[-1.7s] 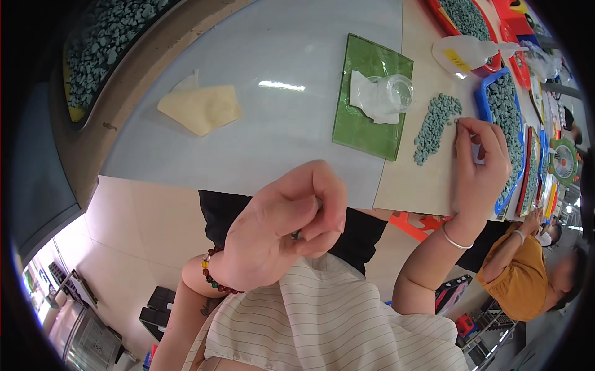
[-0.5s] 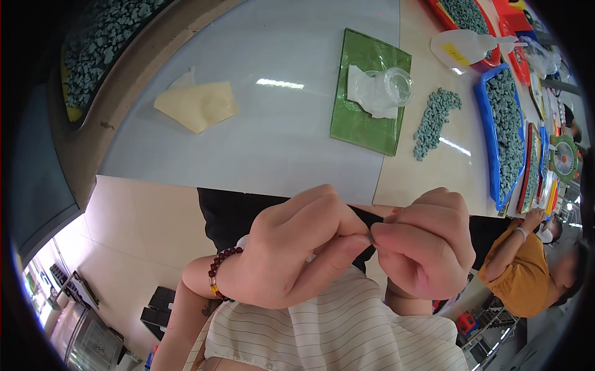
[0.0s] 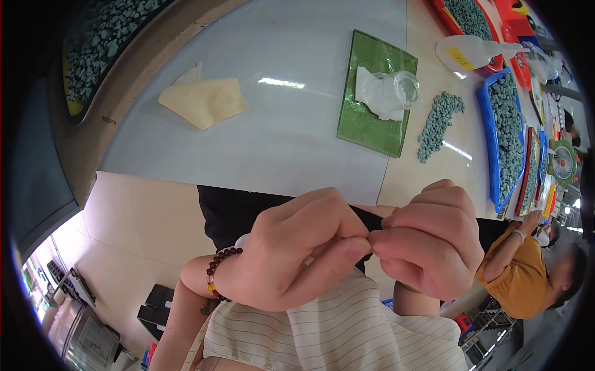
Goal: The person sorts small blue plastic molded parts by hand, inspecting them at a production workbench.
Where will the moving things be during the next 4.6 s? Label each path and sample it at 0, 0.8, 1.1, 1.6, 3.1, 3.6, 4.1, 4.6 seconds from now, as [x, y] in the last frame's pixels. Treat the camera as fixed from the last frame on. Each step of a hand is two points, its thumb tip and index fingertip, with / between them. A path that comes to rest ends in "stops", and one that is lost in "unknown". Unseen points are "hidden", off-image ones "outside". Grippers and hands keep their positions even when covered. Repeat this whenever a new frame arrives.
bunch of small blue-green pieces: hidden [304, 252] [325, 250] [359, 246] [319, 224] [333, 230] [328, 235] [363, 213]
small blue-green chip: [392, 185] [406, 102] [399, 250] [366, 241] hidden hidden hidden hidden
small blue-green chip: hidden hidden hidden hidden hidden [395, 243] [381, 246] [411, 225]
left hand: [358, 246]/[350, 246] [338, 291]/[342, 255] [346, 265]/[349, 238] [360, 264]/[340, 241] [355, 228]/[371, 230] [381, 246]/[378, 237] [370, 258]/[359, 245] [388, 224]/[389, 221]
right hand: [366, 244]/[384, 235] [430, 111]/[435, 105] [388, 245]/[408, 230] [355, 254]/[382, 237] [457, 132]/[461, 125] [387, 226]/[402, 230] [373, 253]/[395, 241] [458, 135]/[466, 134]

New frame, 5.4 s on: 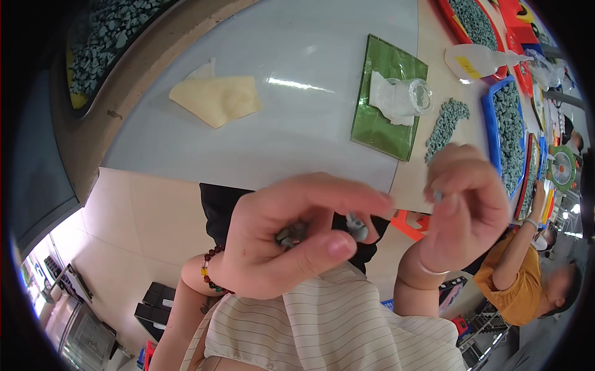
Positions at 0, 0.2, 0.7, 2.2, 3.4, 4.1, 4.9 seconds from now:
bunch of small blue-green pieces: [355, 227] [362, 244] [355, 251] hidden hidden hidden [357, 248]
small blue-green chip: [438, 196] [412, 230] [361, 246] hidden hidden hidden hidden
small blue-green chip: hidden hidden hidden hidden [360, 255] [410, 88] [409, 239]
left hand: [354, 246]/[360, 220] [349, 255]/[354, 227] [348, 265]/[334, 238] [225, 203]/[280, 222] [345, 256]/[338, 252] [297, 262]/[311, 241] [344, 251]/[346, 216]
right hand: [436, 192]/[444, 183] [403, 231]/[405, 216] [354, 247]/[374, 234] [465, 125]/[467, 119] [352, 255]/[373, 242] [431, 93]/[437, 85] [402, 239]/[398, 224]

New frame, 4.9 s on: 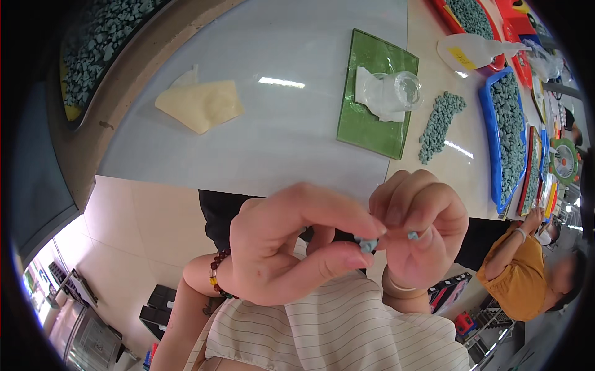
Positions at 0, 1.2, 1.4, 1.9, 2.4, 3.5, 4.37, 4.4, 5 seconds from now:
bunch of small blue-green pieces: [367, 245] [350, 258] [354, 260] [359, 262] [365, 270] hidden [325, 232] [326, 233] hidden
small blue-green chip: [413, 236] [353, 251] hidden hidden hidden hidden hidden hidden hidden
left hand: [355, 248]/[357, 217] [348, 274]/[331, 253] [348, 276]/[333, 255] [349, 275]/[343, 259] [349, 275]/[350, 259] [339, 248]/[363, 249] [341, 244]/[342, 242] [342, 245]/[342, 243] [340, 232]/[332, 243]
right hand: [407, 236]/[403, 222] [344, 254]/[358, 249] [350, 257]/[371, 256] [354, 270]/[385, 277] [348, 274]/[390, 285] [471, 126]/[475, 110] [345, 233]/[361, 243] [346, 234]/[362, 244] [343, 241]/[362, 238]

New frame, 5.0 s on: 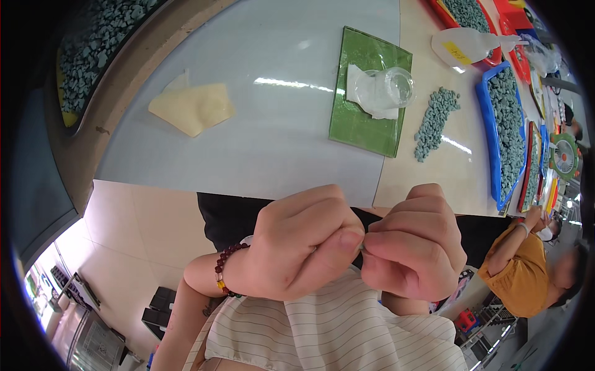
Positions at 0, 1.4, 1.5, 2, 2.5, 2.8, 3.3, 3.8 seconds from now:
bunch of small blue-green pieces: hidden [330, 220] [327, 226] [370, 246] [370, 250] [372, 254] [379, 266] hidden
small blue-green chip: [363, 248] [415, 97] [414, 116] [391, 246] [376, 244] hidden hidden hidden
left hand: [354, 230]/[345, 242] [341, 238]/[344, 217] [334, 235]/[333, 217] [361, 256]/[357, 231] [362, 252]/[353, 239] [358, 249]/[357, 247] [357, 262]/[378, 237] [283, 234]/[291, 160]
right hand: [357, 240]/[377, 237] [439, 105]/[445, 100] [437, 130]/[453, 130] [389, 250]/[398, 229] [371, 249]/[394, 233] [374, 252]/[392, 248] [345, 277]/[381, 232] [518, 145]/[528, 138]

